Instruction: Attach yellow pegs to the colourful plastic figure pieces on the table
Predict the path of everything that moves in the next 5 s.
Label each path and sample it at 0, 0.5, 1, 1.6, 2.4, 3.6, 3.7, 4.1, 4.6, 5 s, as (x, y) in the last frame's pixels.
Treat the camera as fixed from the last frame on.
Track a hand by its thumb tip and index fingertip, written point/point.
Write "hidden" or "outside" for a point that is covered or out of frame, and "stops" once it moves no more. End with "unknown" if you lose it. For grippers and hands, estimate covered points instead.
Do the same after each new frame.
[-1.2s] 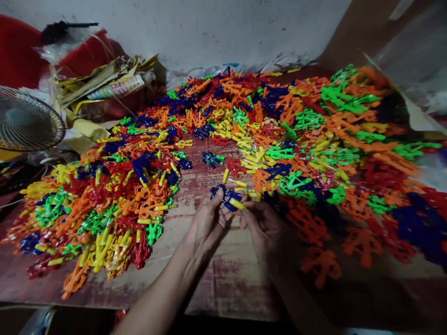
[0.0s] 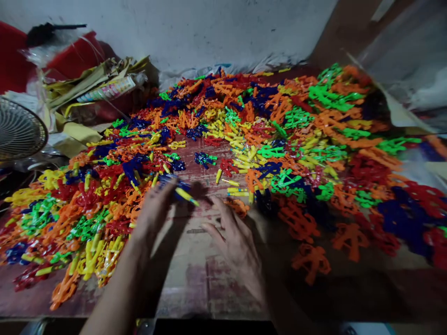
blue plastic figure: (202, 159) (202, 159) (201, 171) (236, 220) (236, 227) hidden hidden (147, 209) stops
green plastic figure: (212, 160) (212, 160) (212, 160) (212, 160) (212, 160) (212, 160) (212, 160) (217, 181) (213, 194) (229, 208)
yellow peg: hidden hidden (231, 193) (243, 214) (241, 220) hidden hidden (163, 207) stops
yellow peg: hidden hidden hidden hidden hidden hidden hidden hidden (247, 183) (242, 204)
left hand: (180, 178)/(181, 185) (199, 163)/(203, 149) (209, 173)/(208, 173) (242, 223)/(242, 226) (239, 230)/(237, 232) (149, 171)/(139, 165) (182, 174)/(183, 170) (210, 177)/(210, 176) (216, 186)/(212, 184) (238, 211)/(235, 211)
right hand: (216, 219)/(213, 200) (213, 175)/(218, 167) (233, 193)/(228, 191) (250, 211)/(246, 211) (250, 214)/(248, 221) (243, 213)/(228, 210) (246, 210)/(231, 208) (256, 189)/(250, 193) (240, 184)/(237, 185) (245, 203)/(244, 200)

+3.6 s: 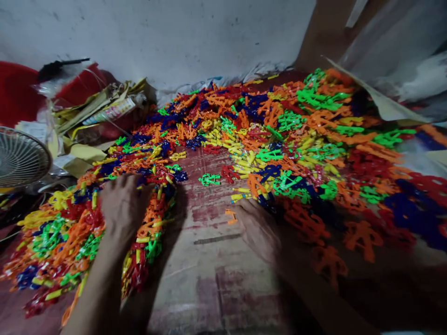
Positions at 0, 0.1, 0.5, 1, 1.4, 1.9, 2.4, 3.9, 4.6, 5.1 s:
green plastic figure: (210, 180) (210, 180) (218, 188) (214, 202) (231, 215) (233, 224) (176, 194) (118, 181) stops
red plastic figure: (229, 174) (229, 174) (229, 174) (229, 174) (229, 174) (229, 174) (229, 174) (232, 225) (238, 241) (232, 246)
yellow peg: hidden hidden hidden (247, 188) (244, 209) (244, 219) (185, 193) hidden hidden hidden
yellow peg: hidden hidden hidden hidden hidden hidden (247, 200) (246, 215) (250, 233) (246, 240)
left hand: (151, 184)/(142, 178) (184, 183)/(184, 180) (212, 185)/(212, 183) (216, 194)/(213, 191) (240, 216)/(238, 217) (242, 223)/(242, 226) (180, 198)/(175, 199) (244, 231)/(250, 229) (245, 244)/(256, 251) (246, 251)/(250, 254)
right hand: (247, 218)/(232, 217) (250, 215)/(235, 215) (257, 193)/(252, 198) (240, 190)/(238, 191) (247, 208)/(246, 206) (249, 212)/(250, 217) (244, 212)/(240, 199) (248, 214)/(244, 213) (255, 234)/(252, 231) (251, 239)/(248, 242)

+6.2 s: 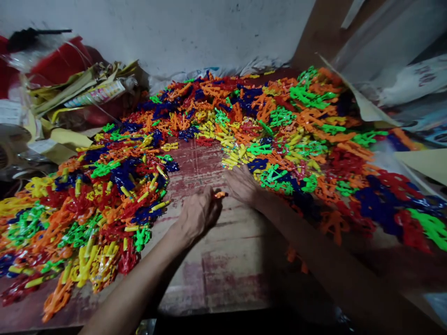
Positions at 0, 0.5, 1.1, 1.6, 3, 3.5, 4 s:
orange plastic figure: (219, 195) (195, 195) (209, 200) (212, 200) (212, 194) (211, 194) (215, 204)
left hand: (218, 201)/(215, 199) (201, 191)/(205, 187) (209, 190)/(213, 190) (214, 191)/(218, 192) (219, 190)/(219, 195) (213, 190)/(215, 189) (223, 202)/(224, 200)
right hand: (228, 183)/(223, 180) (227, 218)/(217, 212) (221, 214)/(219, 215) (221, 212)/(219, 213) (228, 210)/(223, 206) (229, 210)/(223, 201) unknown

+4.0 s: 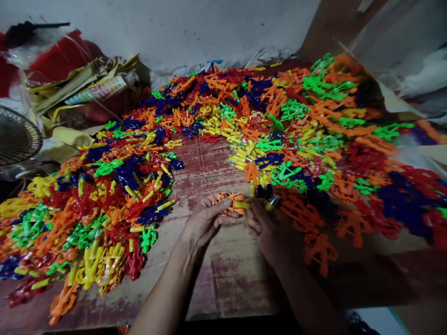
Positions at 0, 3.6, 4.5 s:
red plastic figure: (210, 139) (213, 137) (217, 168)
left hand: (235, 202)/(234, 200) (204, 144)/(204, 141) (223, 171)/(225, 180)

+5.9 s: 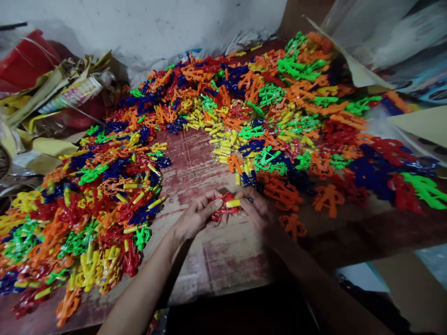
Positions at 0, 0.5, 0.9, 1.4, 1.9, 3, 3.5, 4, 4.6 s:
red plastic figure: (225, 207) (222, 209) (224, 204) (159, 182) hidden hidden hidden hidden hidden
yellow peg: (233, 203) (231, 203) (231, 201) (169, 180) hidden hidden hidden hidden hidden
bunch of yellow pegs: hidden hidden hidden hidden hidden (196, 115) (194, 109) (202, 140) (195, 183)
left hand: (225, 200)/(223, 205) (225, 200)/(225, 207) (226, 198)/(225, 205) (163, 185)/(162, 190) (130, 162)/(121, 149) (224, 136)/(219, 138) (196, 129)/(199, 109) (195, 151)/(206, 139) (184, 181)/(189, 168)
right hand: (241, 198)/(237, 203) (236, 198)/(236, 202) (239, 195)/(237, 195) (241, 202)/(233, 197) (224, 160)/(223, 156) unknown

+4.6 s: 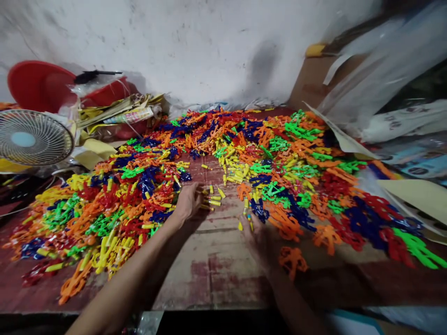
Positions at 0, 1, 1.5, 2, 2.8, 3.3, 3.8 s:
orange plastic figure: (245, 192) (245, 192) (245, 192) (245, 192) (245, 187) (234, 203) (238, 211)
bunch of yellow pegs: (212, 196) (217, 190) (220, 186) stops
yellow peg: (240, 225) (235, 216) (239, 210) (229, 225) (248, 219) (247, 209) (249, 213)
left hand: (201, 194)/(207, 184) (220, 200)/(220, 200) (226, 202)/(224, 203) unknown
right hand: (242, 215)/(239, 221) (240, 214)/(237, 216) (245, 210)/(242, 212) (237, 227)/(228, 223) (250, 225)/(243, 221) (254, 211)/(249, 209) (256, 216)/(254, 217)

